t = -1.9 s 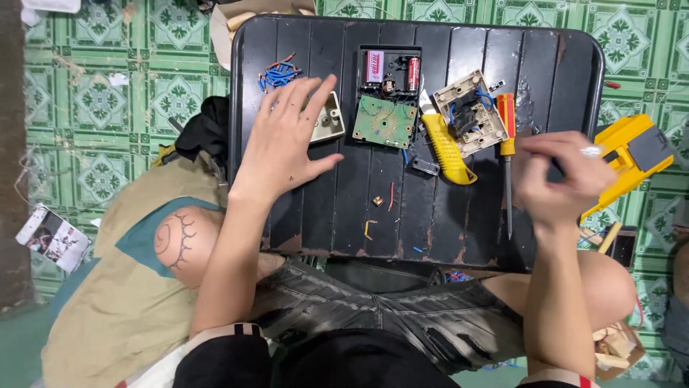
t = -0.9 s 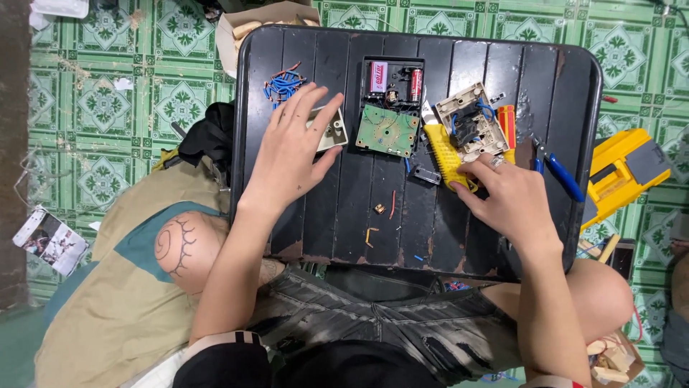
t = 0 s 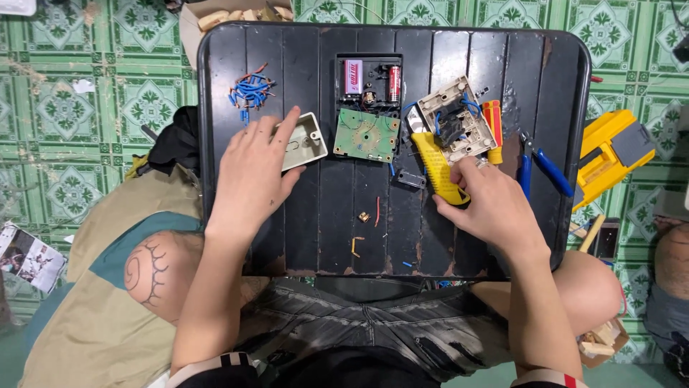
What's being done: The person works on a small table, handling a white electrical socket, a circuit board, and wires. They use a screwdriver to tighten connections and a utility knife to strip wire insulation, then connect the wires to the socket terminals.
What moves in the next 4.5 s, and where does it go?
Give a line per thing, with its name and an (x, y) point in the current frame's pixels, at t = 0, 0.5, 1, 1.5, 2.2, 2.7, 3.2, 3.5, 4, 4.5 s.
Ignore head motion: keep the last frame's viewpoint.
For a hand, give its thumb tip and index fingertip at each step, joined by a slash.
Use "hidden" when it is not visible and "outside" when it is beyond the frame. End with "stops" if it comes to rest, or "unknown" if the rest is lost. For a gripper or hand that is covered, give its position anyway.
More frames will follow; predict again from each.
black folding table: (392, 151) (392, 151) (392, 151) (383, 148) (390, 152) (397, 154) (406, 161) (402, 156) (390, 154) (390, 154)
white plastic socket back box: (299, 142) (302, 142) (302, 142) (289, 145) (289, 145) (289, 145) (300, 139) (303, 162) (320, 189) (315, 178)
left hand: (297, 171)/(295, 113) (295, 171)/(295, 114) (298, 168)/(295, 112) (209, 148)/(193, 117) (211, 150)/(190, 109) (293, 132)/(286, 97) (302, 158)/(299, 92) (302, 184)/(315, 123) (327, 219)/(323, 149) (327, 200)/(322, 136)
right hand: (438, 203)/(454, 182) (439, 203)/(455, 184) (434, 202)/(467, 186) (593, 152)/(587, 130) (590, 150)/(591, 169) (567, 137)/(581, 164) (569, 130)/(586, 119) (562, 137)/(582, 126) (603, 154)/(589, 152) (509, 157)/(498, 157)

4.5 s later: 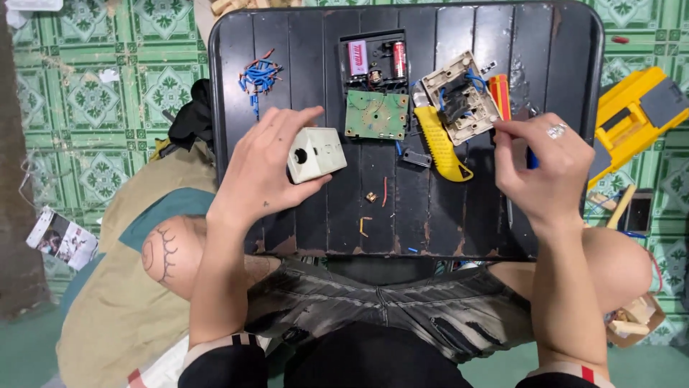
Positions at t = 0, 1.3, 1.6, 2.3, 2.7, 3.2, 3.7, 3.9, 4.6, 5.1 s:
white plastic socket back box: (315, 154) (291, 131) stops
white socket faceplate with blue wires: (461, 98) (461, 98) (466, 106) (468, 115) (469, 116) (467, 115) (488, 108) (431, 164) (412, 171) (408, 169)
left hand: (327, 174)/(320, 112) (374, 165)/(380, 149) (399, 180)/(406, 167) (395, 172)/(404, 162) (384, 170)/(405, 152) (383, 171)/(404, 155) (391, 172)/(399, 146) (401, 204)/(396, 133) (397, 212)/(409, 160) (408, 209)/(410, 167)
right hand: (508, 128)/(497, 128) (501, 117)/(497, 110) (474, 127)/(470, 116) (486, 121)/(479, 124) (474, 137)/(501, 121) (503, 131)/(501, 117) (528, 121)/(520, 108) (469, 160)/(458, 147) (402, 208)/(407, 173) (410, 198)/(424, 166)

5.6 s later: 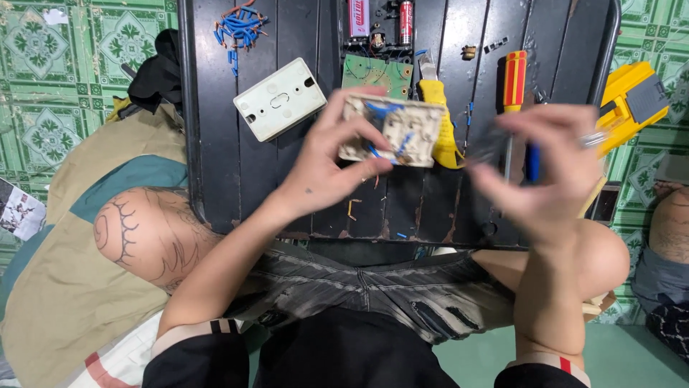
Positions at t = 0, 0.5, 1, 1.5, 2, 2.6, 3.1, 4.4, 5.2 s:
white socket faceplate with blue wires: (393, 130) (326, 152) (330, 149) (335, 148) (337, 148) (330, 148) stops
dark gray plastic terminal cover: (487, 147) (505, 126) (475, 127) (446, 146) (451, 144) (466, 161) (439, 160) (439, 162) (414, 193)
small brass terminal: (366, 178) (366, 178) (366, 178) (366, 178) (366, 178) (395, 223) (419, 260) (412, 204) (390, 195)
short curved blue wire: (406, 141) (338, 168) (341, 159) (345, 153) (349, 153) (376, 169) (400, 183) stops
left hand: (388, 160)/(385, 148) (329, 185)/(321, 169) (306, 180)/(326, 131) (349, 174)/(344, 160) (350, 170)/(343, 163) (416, 203)/(413, 194) (419, 273)/(427, 260) (411, 213)/(416, 199) (396, 204)/(386, 186)
right hand: (479, 151)/(504, 117) (493, 140)/(516, 107) (466, 143)/(480, 106) (433, 161)/(449, 124) (438, 159)/(455, 123) (441, 165)/(461, 153) (432, 173)/(431, 157) (431, 190)/(432, 153) (410, 206)/(401, 181)

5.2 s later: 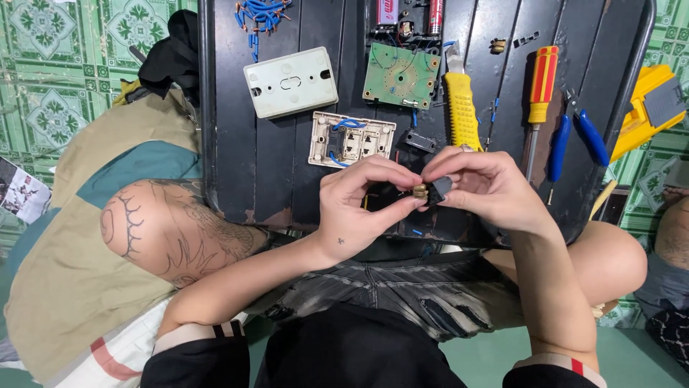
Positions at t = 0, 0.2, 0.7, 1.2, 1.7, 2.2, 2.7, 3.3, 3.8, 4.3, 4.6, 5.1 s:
dark gray plastic terminal cover: (438, 190) (439, 192) (436, 189) (433, 189) (434, 188) (428, 187) (422, 192) (435, 185) (534, 158) (592, 149) (518, 171) (495, 174)
small brass terminal: (420, 191) (425, 193) (422, 189) (422, 187) (424, 187) (416, 186) (415, 184) (413, 181) (393, 177) (400, 171) (404, 168) (409, 164)
left hand: (424, 200)/(416, 181) (430, 201)/(422, 192) (424, 196)/(422, 192) (424, 190)/(425, 174) (419, 189)/(423, 173) (418, 191)/(419, 169) (414, 188)/(419, 175) (411, 187)/(408, 172) (383, 176)/(392, 171) (423, 176)/(425, 168) (415, 156)/(404, 171) (396, 177)/(407, 174)
right hand: (434, 203)/(425, 176) (434, 201)/(425, 178) (433, 196)/(424, 175) (436, 192)/(420, 170) (435, 188)/(421, 165) (431, 190)/(420, 166) (429, 203)/(423, 175) (437, 190)/(434, 163) (536, 161)/(549, 130) (593, 150)/(611, 117) (530, 173)/(520, 144) (506, 174)/(488, 152)

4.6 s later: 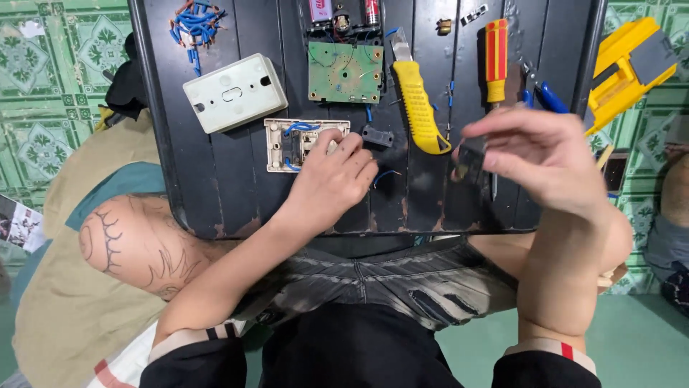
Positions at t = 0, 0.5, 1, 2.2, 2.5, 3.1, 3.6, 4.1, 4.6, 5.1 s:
dark gray plastic terminal cover: (470, 160) (445, 165) (430, 162) (396, 173) (398, 169) (395, 171) (394, 168) (392, 167) stops
small brass terminal: (358, 169) (368, 162) (382, 176) (372, 172) (376, 170) (377, 170) (375, 170) (373, 169) stops
left hand: (371, 154)/(361, 171) (357, 177)/(366, 173) (373, 180)/(386, 167) (377, 184)/(369, 161) (370, 178)/(373, 157) (374, 181)/(374, 163) (371, 178)/(370, 165) stops
right hand: (481, 160)/(469, 131) (455, 165)/(436, 143) (438, 161)/(427, 136) (405, 185)/(397, 157) (408, 183)/(399, 151) (403, 183)/(395, 152) (403, 181)/(394, 151) (400, 177)/(393, 152) (395, 174)/(389, 145) (392, 173)/(384, 149)

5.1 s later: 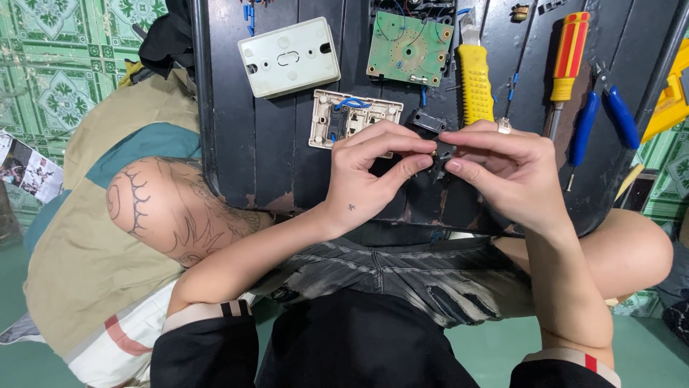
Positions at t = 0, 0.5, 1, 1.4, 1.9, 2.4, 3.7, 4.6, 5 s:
dark gray plastic terminal cover: (444, 157) (445, 167) (454, 181) (454, 189) (450, 179) (462, 170) (456, 164) (460, 173) (461, 172)
small brass terminal: (434, 152) hidden hidden hidden hidden (447, 176) (449, 169) (445, 178) (444, 178)
left hand: (432, 160)/(433, 147) (434, 169)/(435, 157) (444, 181)/(450, 168) (443, 185)/(448, 167) (449, 191)/(460, 160) (442, 180)/(450, 152) (441, 165)/(447, 165) (445, 181)/(455, 158) (447, 177)/(455, 162)
right hand: (448, 163)/(443, 137) (450, 169)/(446, 143) (455, 179)/(448, 155) (455, 187)/(450, 166) (456, 185)/(456, 165) (456, 178)/(461, 157) (447, 180)/(455, 151) (445, 182)/(455, 160) (447, 180)/(455, 162)

